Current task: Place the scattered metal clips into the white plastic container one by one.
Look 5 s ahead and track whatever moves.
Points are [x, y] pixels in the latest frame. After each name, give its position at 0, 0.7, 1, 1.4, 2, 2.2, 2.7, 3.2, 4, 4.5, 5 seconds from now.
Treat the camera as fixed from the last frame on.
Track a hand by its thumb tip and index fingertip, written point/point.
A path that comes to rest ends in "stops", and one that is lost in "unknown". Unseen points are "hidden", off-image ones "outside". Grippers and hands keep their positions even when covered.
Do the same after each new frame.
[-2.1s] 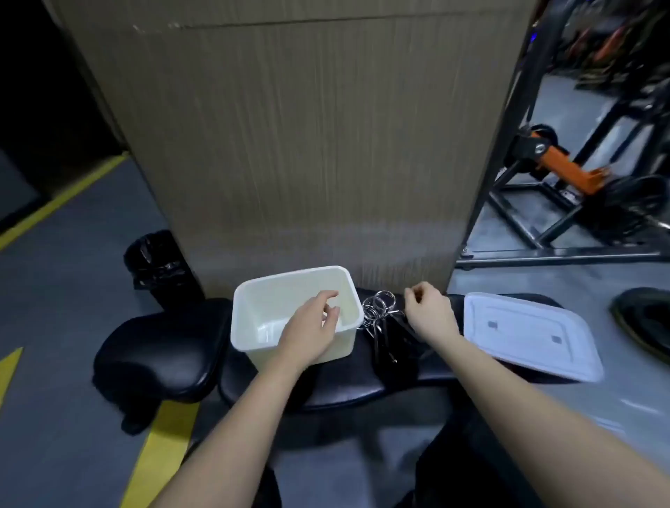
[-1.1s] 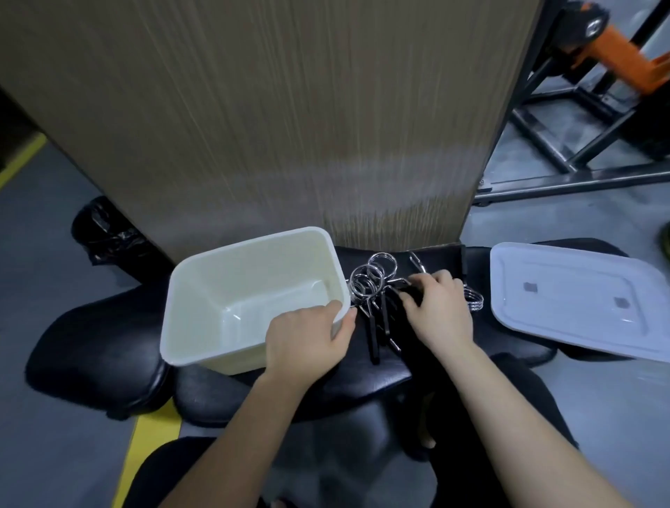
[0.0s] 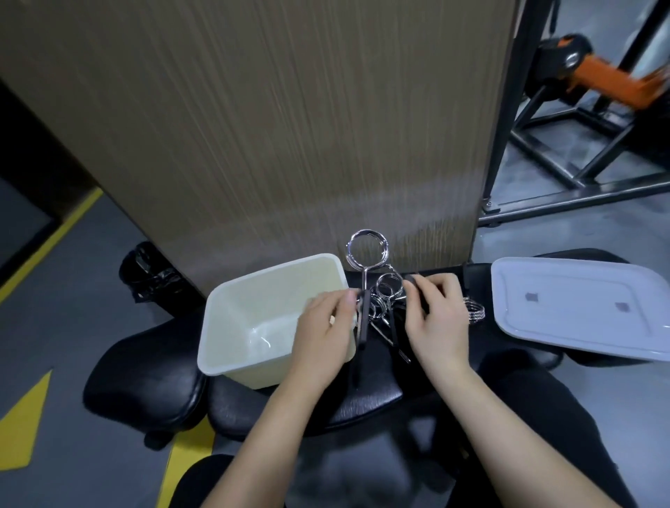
metal spring clip with black handles: [374, 278] [236, 237] [281, 292] [308, 317] [295, 334] stops
metal spring clip with black handles: [390, 296] [390, 296] [390, 296] [390, 296] [390, 296] [390, 296] [402, 301] [364, 276] [254, 272] [306, 322] [311, 327]
left hand: [349, 294]/[363, 298] [234, 266]/[229, 276] [268, 295]/[255, 294] [294, 317]/[296, 315] [304, 303]/[308, 300] [337, 303]/[340, 327] [358, 345]/[316, 356] [340, 298]/[354, 316] [220, 298]/[223, 292] [267, 311]/[279, 309] [284, 319]/[292, 320]
right hand: [414, 285]/[416, 276] [338, 305]/[346, 282] [346, 301]/[341, 287] [348, 304]/[340, 287] [344, 300]/[336, 288] [393, 291]/[391, 283] [432, 319]/[435, 317] [406, 294]/[402, 278] [331, 316]/[346, 285] [342, 307]/[343, 287] [341, 297]/[336, 277]

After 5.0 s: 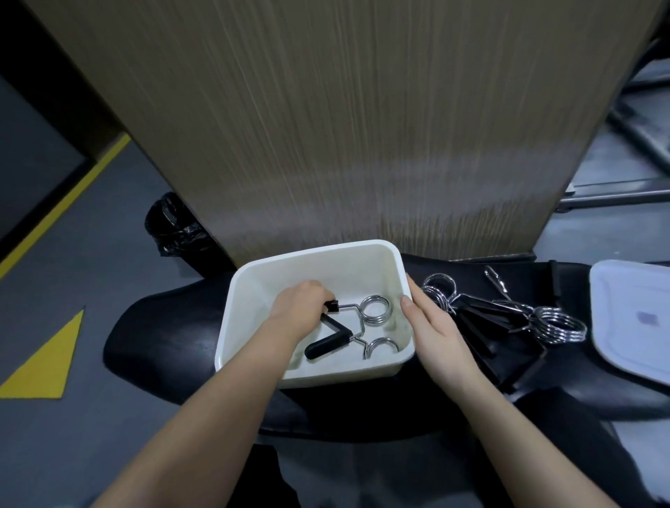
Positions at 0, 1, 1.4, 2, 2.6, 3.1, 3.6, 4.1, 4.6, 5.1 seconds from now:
metal spring clip with black handles: hidden [547, 327] [547, 327] [548, 321] [572, 324] [540, 319] [550, 319] [475, 270] [452, 270] [342, 290]
metal spring clip with one bare handle: [535, 308] [535, 308] [535, 308] [535, 308] hidden hidden hidden [587, 329] [598, 318] [572, 304]
left hand: [321, 304]/[331, 306] [429, 349]/[396, 363] [429, 349]/[395, 364] [429, 348]/[394, 363] [430, 352]/[395, 365] [516, 349]/[511, 390] [522, 306]/[550, 341] [501, 313]/[477, 308] [451, 330]/[441, 315] [342, 329]/[333, 324]
right hand: [405, 295]/[398, 268] [479, 330]/[476, 336] [498, 312]/[494, 332] [500, 317]/[498, 306] [605, 300]/[613, 286] [588, 302]/[596, 297] [613, 325]/[624, 304] [549, 351]/[538, 331] [550, 348]/[564, 327] [553, 311]/[547, 311]

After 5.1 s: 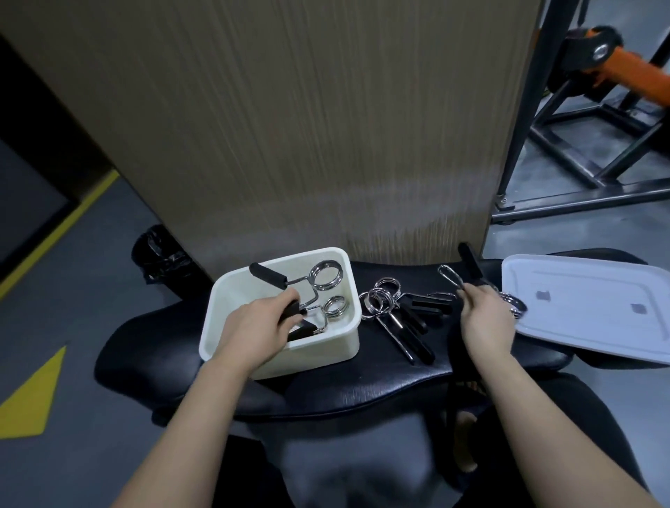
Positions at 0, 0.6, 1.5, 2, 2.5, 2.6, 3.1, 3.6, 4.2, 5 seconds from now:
metal spring clip with black handles: [300, 285] [318, 323] [309, 329] stops
metal spring clip with one bare handle: [485, 287] [421, 270] [368, 270] [343, 228] [296, 300] [287, 307] [270, 314] [281, 317] stops
left hand: [299, 313]/[291, 308] [309, 334]/[308, 337] [280, 320]/[262, 348] [269, 321]/[276, 327] [215, 322]/[211, 322] [213, 322]/[211, 324] [211, 319]/[211, 322] [212, 319]/[213, 321] [209, 324]/[212, 323] [238, 304]/[208, 309]
right hand: [465, 291]/[463, 292] [403, 286]/[402, 278] [368, 287]/[369, 280] [352, 217]/[332, 253] [308, 293]/[299, 278] [296, 293]/[284, 286] [279, 292]/[266, 292] [302, 287]/[296, 286] [300, 280]/[297, 275] [410, 319]/[414, 326]

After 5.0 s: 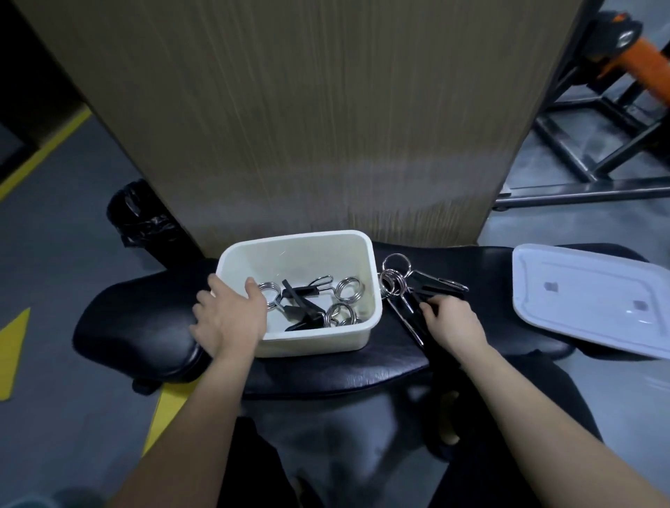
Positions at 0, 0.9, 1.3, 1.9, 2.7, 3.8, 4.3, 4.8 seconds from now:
metal spring clip with one bare handle: [415, 280] [428, 256] [403, 260] [330, 232] [275, 314] [284, 313] stops
metal spring clip with black handles: [407, 296] [407, 296] [407, 296] [407, 296] [407, 296] [407, 296] [407, 296] [420, 291]
left hand: [247, 279]/[211, 282] [247, 283]/[211, 284] [250, 280]/[208, 280] [212, 282]/[210, 292] [206, 281]/[217, 293] [232, 287]/[225, 279] [367, 299]/[350, 312] [351, 306]/[337, 324]
right hand: [424, 304]/[425, 311] [441, 284]/[431, 284] [420, 283]/[412, 282] [351, 266]/[344, 254] [287, 323]/[303, 335] [305, 268]/[320, 305] [462, 312]/[457, 299] [436, 302]/[430, 296]

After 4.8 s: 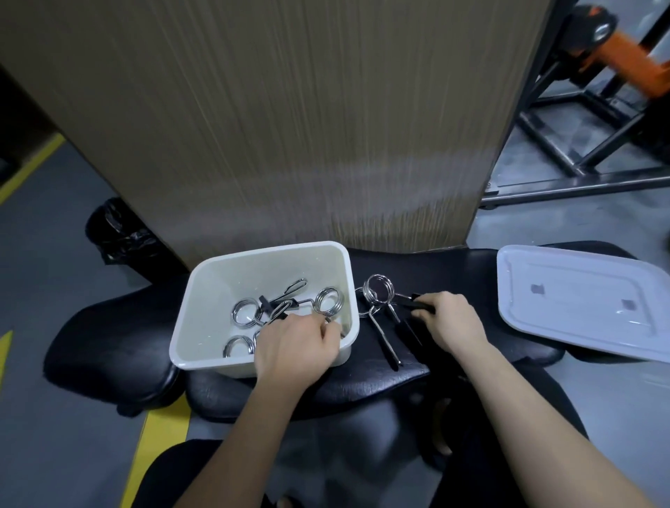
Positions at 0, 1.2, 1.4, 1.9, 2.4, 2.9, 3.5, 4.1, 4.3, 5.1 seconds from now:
metal spring clip with black handles: [398, 302] [427, 264] [412, 265] [347, 276] [261, 296] [266, 303] stops
metal spring clip with one bare handle: [378, 320] [378, 320] [378, 320] [378, 320] [378, 320] [378, 320] [378, 320] [388, 321] [384, 313] [386, 253]
left hand: [325, 322]/[312, 341] [326, 325]/[314, 341] [312, 311]/[309, 323] [209, 309]/[197, 286] [187, 309]/[194, 280] [189, 307]/[194, 282] [189, 302]/[196, 286] [208, 287]/[200, 284] [202, 288]/[201, 288] [212, 286]/[200, 284]
right hand: [418, 312]/[412, 305] [447, 295]/[451, 297] [436, 299]/[436, 301] [373, 313]/[373, 311] [259, 315]/[264, 307] [250, 322]/[262, 323] [240, 313]/[260, 301] [371, 364]/[394, 352] [384, 330]/[397, 335] [388, 274]/[386, 281]

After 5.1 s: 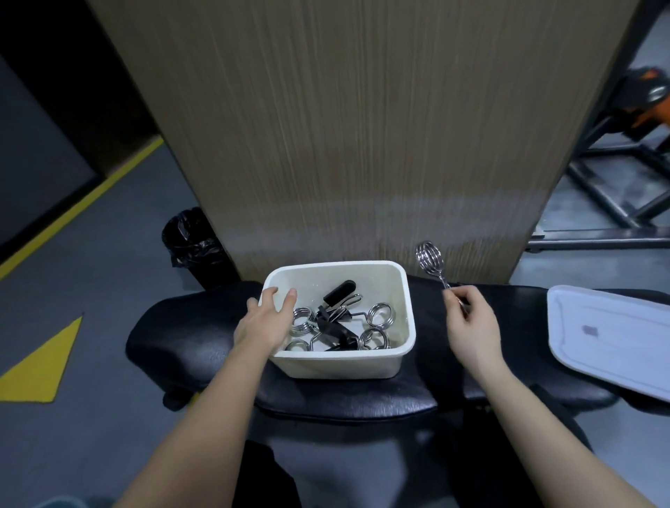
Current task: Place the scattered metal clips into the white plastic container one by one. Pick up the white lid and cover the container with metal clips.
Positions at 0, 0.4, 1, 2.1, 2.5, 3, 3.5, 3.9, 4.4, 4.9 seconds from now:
white plastic container: [338, 318] [338, 318] [338, 318] [338, 318] [334, 318] [382, 319] stops
white plastic lid: [618, 338] [618, 338] [618, 338] [618, 338] [618, 338] [618, 338] [655, 349] [608, 359] [550, 187] [354, 270]
metal spring clip with one bare handle: [443, 277] [375, 254] [334, 301] [337, 323] [337, 323] [337, 323] hidden hidden hidden hidden
left hand: [290, 288]/[275, 287] [270, 296]/[274, 284] [267, 298]/[273, 281] [264, 303]/[272, 283] [275, 304]/[273, 283] [325, 305]/[314, 281] [509, 327]/[485, 297] [492, 327]/[486, 301] [427, 283]/[413, 262] [275, 274]/[276, 268]
right hand: [448, 294]/[445, 301] [381, 271]/[383, 278] [330, 308]/[334, 312] [374, 277]/[377, 275] [399, 292]/[396, 291] [446, 280]/[442, 281] [587, 393]/[582, 381] [547, 391]/[533, 372] [585, 230]/[595, 239] [418, 281]/[435, 247]

